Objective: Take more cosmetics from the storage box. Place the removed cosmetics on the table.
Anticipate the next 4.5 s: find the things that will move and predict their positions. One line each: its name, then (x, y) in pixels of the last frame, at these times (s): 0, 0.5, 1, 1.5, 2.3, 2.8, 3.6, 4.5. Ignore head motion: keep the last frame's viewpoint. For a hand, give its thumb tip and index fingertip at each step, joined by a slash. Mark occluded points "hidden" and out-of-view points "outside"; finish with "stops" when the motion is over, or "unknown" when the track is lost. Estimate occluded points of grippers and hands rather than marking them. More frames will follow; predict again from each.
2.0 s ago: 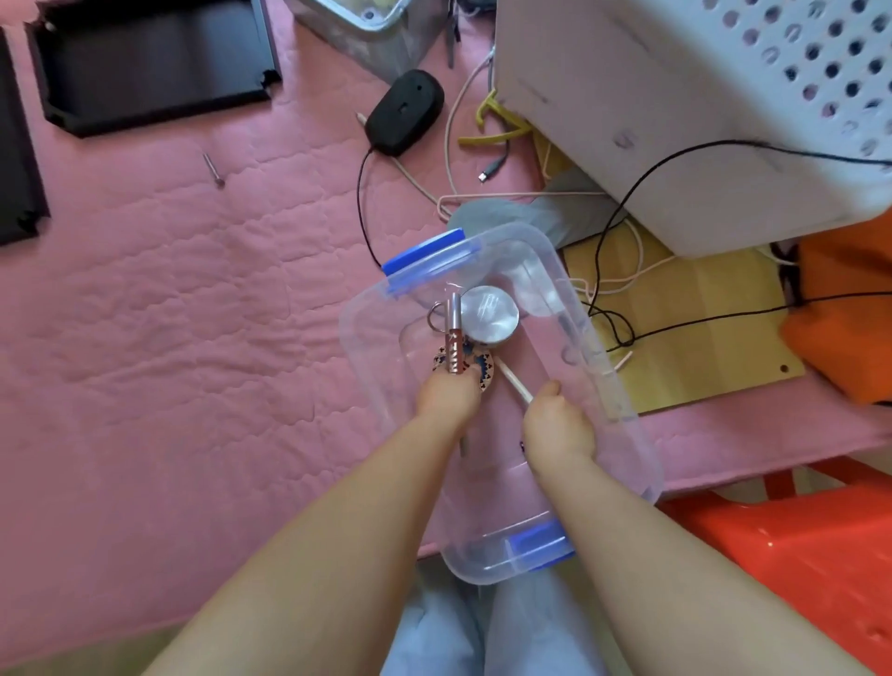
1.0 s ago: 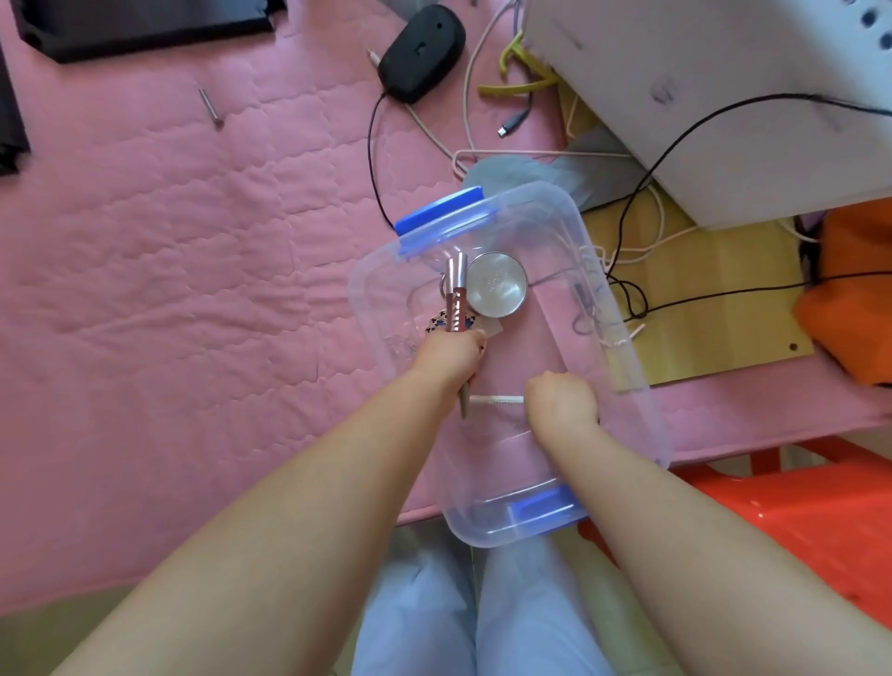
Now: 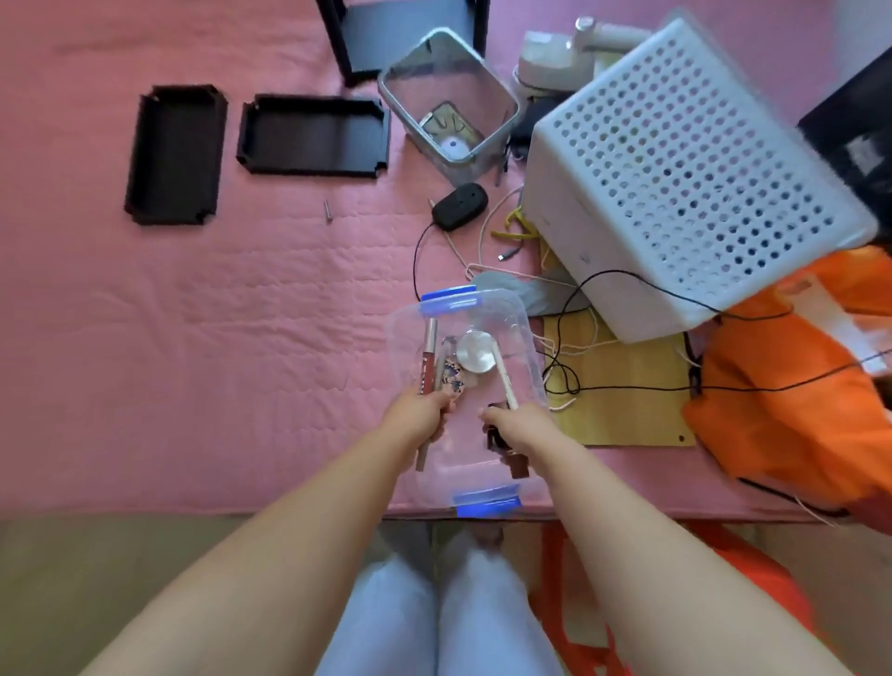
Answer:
bunch of Colorkey box, red lip gloss and pencil: (428, 374) (148, 547) outside outside outside outside outside outside
bunch of white pencil and dark lipstick tubes: (506, 415) (277, 509) outside outside outside outside outside outside
left hand: (452, 393)/(453, 400) (182, 514)/(203, 564) outside outside outside outside outside outside
right hand: (478, 415)/(485, 431) (243, 525)/(238, 537) outside outside outside outside outside outside

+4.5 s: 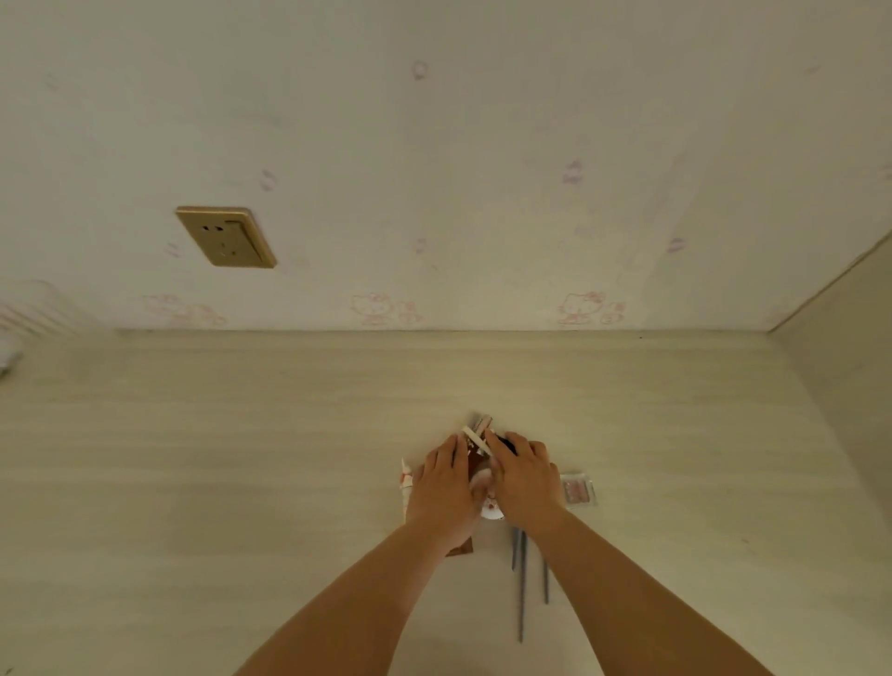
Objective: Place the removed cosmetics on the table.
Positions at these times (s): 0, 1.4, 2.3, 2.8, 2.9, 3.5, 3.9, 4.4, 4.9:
left hand: (484, 469)/(460, 427) outside unknown
right hand: (491, 455)/(488, 425) outside unknown

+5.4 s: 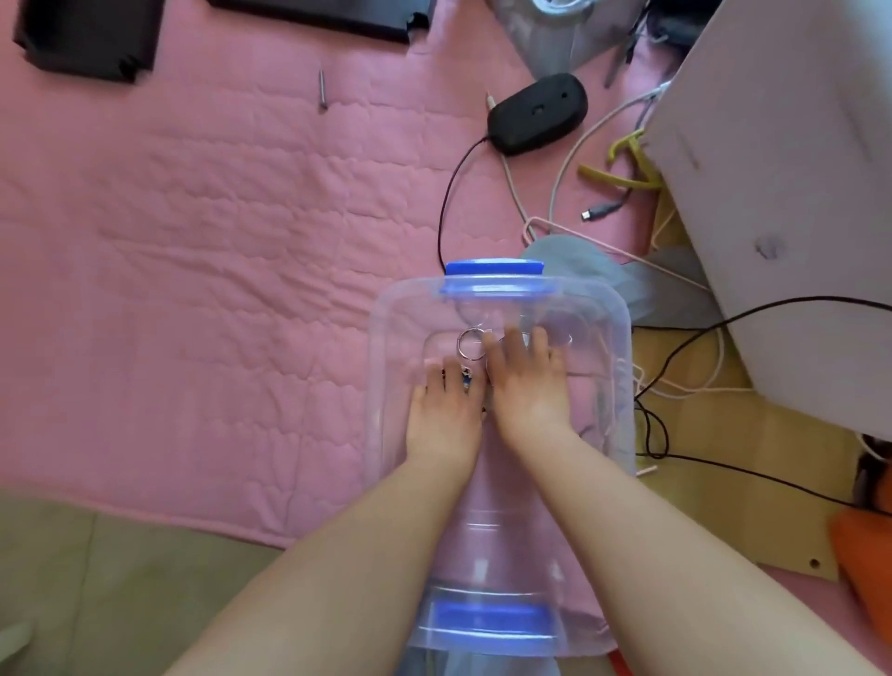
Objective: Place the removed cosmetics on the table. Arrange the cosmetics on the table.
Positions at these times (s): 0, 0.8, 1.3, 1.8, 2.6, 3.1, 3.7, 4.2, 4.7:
rose-gold compact mirror with blue jeweled lid: (461, 386) (486, 422) outside hidden hidden hidden hidden outside outside
round silver compact mirror with key ring: (510, 358) (536, 407) hidden hidden hidden hidden hidden hidden outside
left hand: (468, 395)/(468, 353) (477, 472)/(480, 390) outside unknown
right hand: (502, 367)/(493, 328) (517, 429)/(552, 352) unknown

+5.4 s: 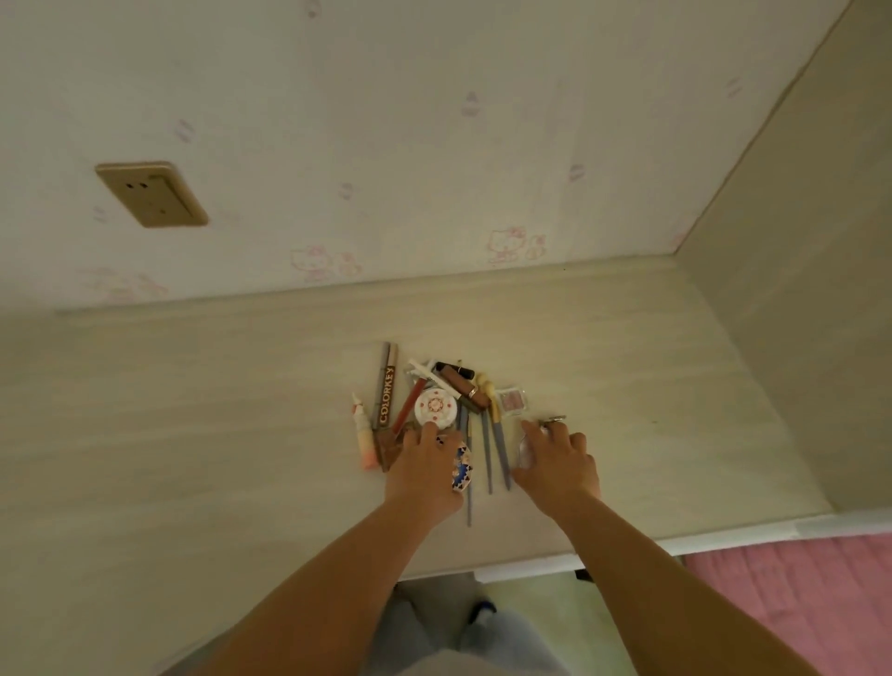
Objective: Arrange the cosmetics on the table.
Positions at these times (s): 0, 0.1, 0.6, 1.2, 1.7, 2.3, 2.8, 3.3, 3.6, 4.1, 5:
rose-gold compact mirror with blue jeweled lid: (459, 466) (461, 467) (444, 428) (393, 349) (343, 333) (313, 337) (274, 399) (235, 424) (237, 416) (239, 427) (245, 424)
round silver compact mirror with key ring: (534, 450) (536, 449) (550, 459) stops
left hand: (459, 488)/(460, 426) (461, 491)/(462, 430) (454, 455)/(450, 393) (413, 369)/(405, 324) (331, 288)/(357, 341) (319, 361)/(318, 303) (281, 418)/(277, 369) (221, 448)/(229, 391) (240, 430)/(226, 388) (237, 430)/(211, 406) (226, 424)/(207, 391)
right hand: (511, 463)/(524, 419) (511, 457)/(525, 421) (472, 417)/(456, 422) (405, 347)/(397, 335) (322, 333)/(338, 300) (324, 324)/(298, 338) (291, 385)/(254, 405) (254, 417)/(217, 435) (267, 402)/(214, 411) (264, 417)/(256, 401) (237, 436)/(282, 401)

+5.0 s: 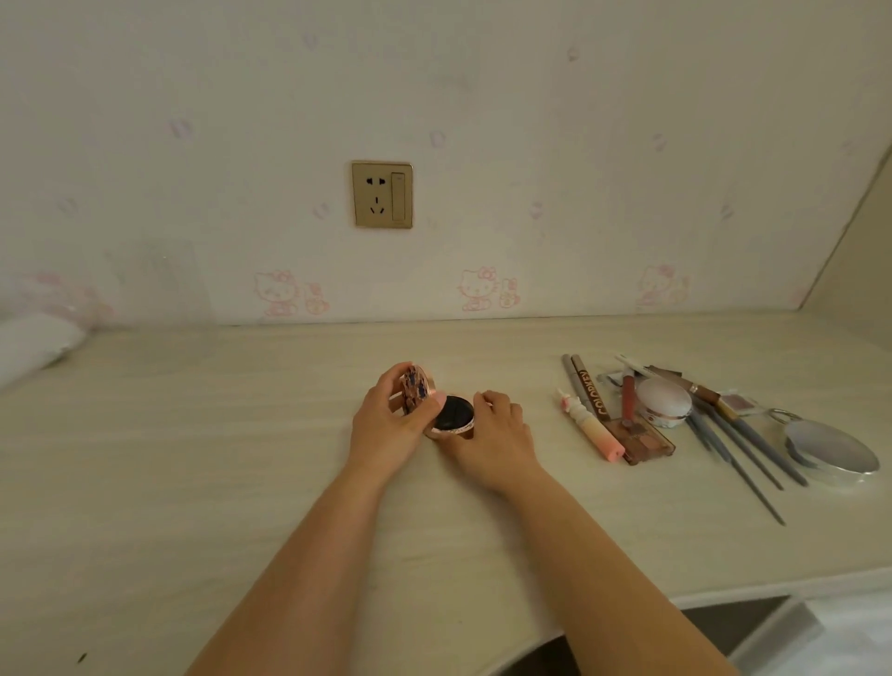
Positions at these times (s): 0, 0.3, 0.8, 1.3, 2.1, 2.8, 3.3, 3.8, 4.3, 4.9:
rose-gold compact mirror with blue jeweled lid: (440, 410) (437, 404) (423, 374) (403, 335) stops
round silver compact mirror with key ring: (831, 450) (831, 450) (831, 450) (831, 450) (831, 450) (831, 450) (831, 449) (844, 416) (617, 369) (418, 393)
left hand: (439, 392)/(414, 359) (424, 389)/(404, 356) (405, 358)/(403, 355) (384, 319)/(390, 326) (394, 366)/(382, 355) (731, 486)/(737, 473) (850, 479)/(812, 418) outside/(809, 376) (606, 344)/(616, 366) (423, 388)/(391, 354)
right hand: (433, 422)/(469, 398) (431, 416)/(467, 406) (414, 384)/(447, 379) (395, 340)/(427, 347) (432, 374)/(461, 357) (817, 469)/(805, 450) (889, 482)/(857, 455) (891, 454)/(880, 405) (631, 353)/(611, 334) (425, 374)/(380, 385)

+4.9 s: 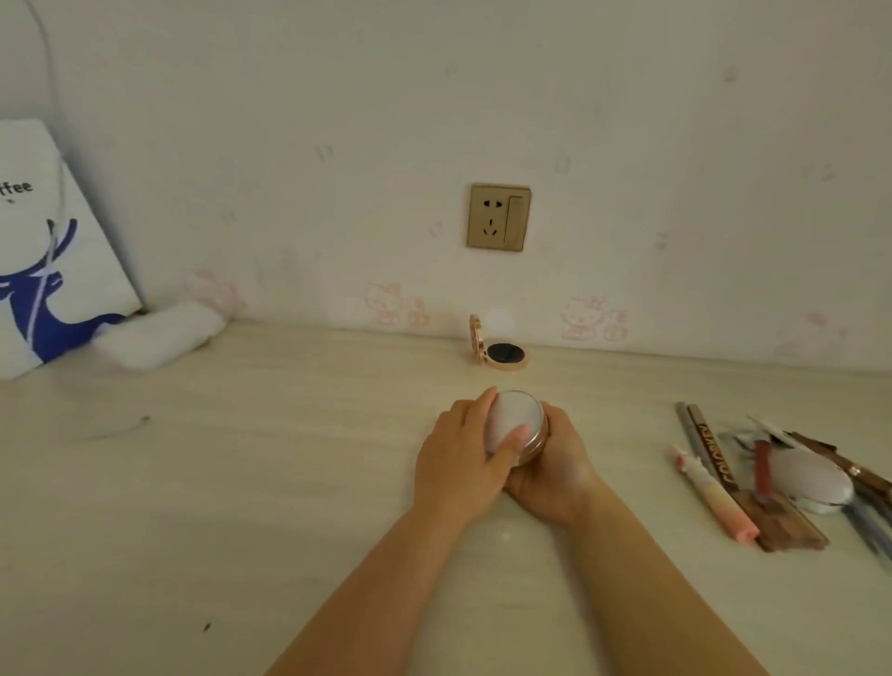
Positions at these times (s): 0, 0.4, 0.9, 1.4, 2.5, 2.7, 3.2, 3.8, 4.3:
round silver compact mirror with key ring: (517, 425) (521, 428) (519, 426) (503, 420) (496, 431) (508, 431) (573, 413) (579, 372) (576, 355)
left hand: (526, 423)/(494, 380) (538, 426)/(500, 384) (538, 428)/(497, 388) (513, 416)/(472, 378) (483, 409)/(465, 378) (495, 411)/(478, 377) (566, 398)/(538, 353) (558, 358)/(550, 340) (558, 354)/(546, 327)
right hand: (525, 406)/(479, 410) (530, 405)/(481, 416) (524, 417)/(484, 416) (521, 401)/(484, 431) (517, 420)/(517, 405) (494, 444)/(518, 398) (553, 422)/(582, 385) (569, 377)/(602, 352) (568, 364)/(576, 349)

